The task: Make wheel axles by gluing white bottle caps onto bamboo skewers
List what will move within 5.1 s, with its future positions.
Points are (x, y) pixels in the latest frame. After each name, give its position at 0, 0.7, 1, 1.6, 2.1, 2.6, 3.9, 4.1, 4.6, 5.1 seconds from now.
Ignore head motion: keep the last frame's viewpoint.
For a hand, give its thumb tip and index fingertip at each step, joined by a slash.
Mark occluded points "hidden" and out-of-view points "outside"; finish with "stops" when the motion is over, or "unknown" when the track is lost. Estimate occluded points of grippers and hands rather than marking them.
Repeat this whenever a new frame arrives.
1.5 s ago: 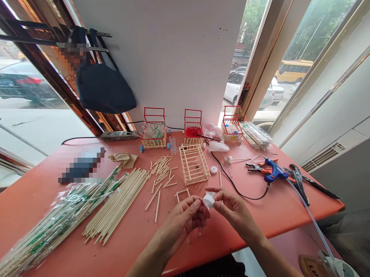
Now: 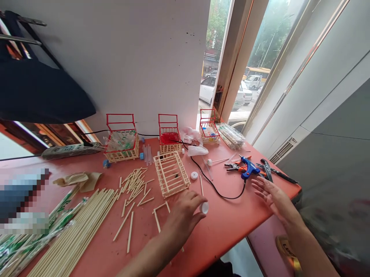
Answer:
white bottle cap: (204, 208) (204, 201) (197, 200) (173, 205) (170, 205) (172, 206) stops
blue hot glue gun: (250, 168) (250, 168) (254, 163) (253, 163) (221, 182) (205, 198) (202, 199) (202, 198) (203, 199) (204, 202)
left hand: (204, 214)/(209, 206) (205, 207)/(207, 200) (199, 206)/(200, 199) (176, 209)/(174, 200) (172, 210)/(171, 199) (176, 210)/(172, 202) stops
right hand: (262, 179)/(259, 178) (250, 170)/(249, 170) (249, 169)/(250, 170) (242, 173)/(240, 174) (220, 194)/(213, 195) (207, 207)/(210, 215) (205, 209)/(215, 216) (205, 208)/(213, 214) (206, 210)/(217, 217) (208, 213)/(215, 217)

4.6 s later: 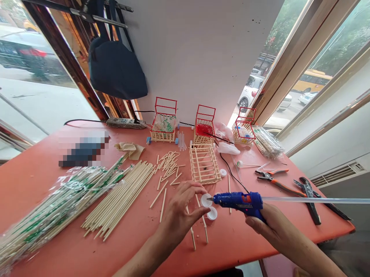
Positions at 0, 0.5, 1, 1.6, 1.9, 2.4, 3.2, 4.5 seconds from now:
blue hot glue gun: (243, 203) (243, 207) (242, 206) (242, 209) (243, 209) (243, 211) (245, 212) (245, 215)
right hand: (242, 215)/(251, 226) (243, 219)/(248, 226) (240, 216)/(241, 221) (242, 222)/(243, 227) (244, 220)/(243, 226) (242, 223)/(238, 223) (242, 223)/(240, 226) (242, 226)/(236, 225)

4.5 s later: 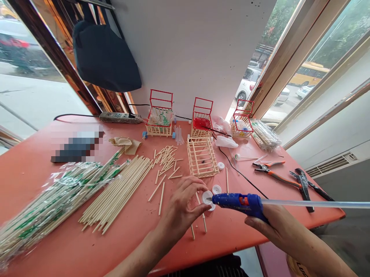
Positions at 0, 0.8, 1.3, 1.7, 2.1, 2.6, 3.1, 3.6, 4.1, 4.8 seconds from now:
right hand: (240, 215)/(234, 214) (241, 213)/(240, 219) unknown

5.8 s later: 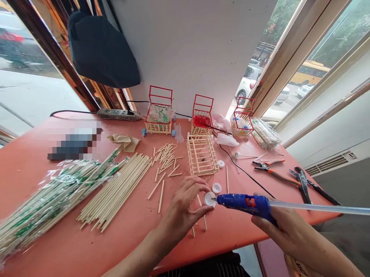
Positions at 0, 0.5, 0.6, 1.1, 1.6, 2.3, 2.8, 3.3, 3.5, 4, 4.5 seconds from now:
right hand: (249, 213)/(251, 222) (245, 212)/(248, 220) (246, 212)/(251, 223) (248, 212)/(251, 223) (249, 214)/(251, 220) (248, 212)/(253, 223) (247, 212)/(245, 216) (250, 213)/(251, 218) (250, 212)/(252, 221) (247, 212)/(250, 221) (248, 214)/(247, 218)

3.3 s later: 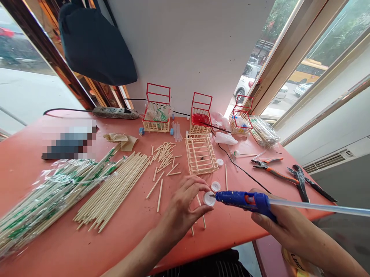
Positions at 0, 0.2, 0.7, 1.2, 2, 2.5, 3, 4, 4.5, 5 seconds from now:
right hand: (249, 211)/(250, 216) (249, 210)/(251, 219) (247, 210)/(249, 219) (247, 212)/(246, 216) (249, 213)/(251, 218) (248, 214)/(251, 221) (249, 214)/(252, 220) (253, 214)/(252, 221) (250, 215)/(255, 225) unknown

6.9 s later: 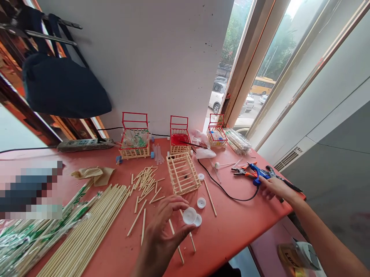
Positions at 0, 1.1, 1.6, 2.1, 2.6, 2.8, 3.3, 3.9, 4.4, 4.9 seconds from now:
white bottle cap: (190, 215) (186, 210) (185, 206) (186, 207) (186, 207) stops
bamboo skewer with a white and green cap on one end: (225, 165) (226, 153) (209, 181) (207, 187) (205, 189) (205, 189) (206, 190) (205, 191) stops
left hand: (191, 219)/(187, 209) (193, 214)/(185, 204) (192, 209)/(184, 202) (192, 208)/(185, 201) (192, 209)/(185, 202) (192, 209)/(185, 202) (193, 209)/(185, 202) stops
right hand: (258, 176)/(265, 183) (223, 155)/(222, 158) (202, 186)/(201, 192) (200, 192)/(198, 197) (199, 192)/(196, 198) (198, 193)/(196, 199) (197, 195)/(194, 199) stops

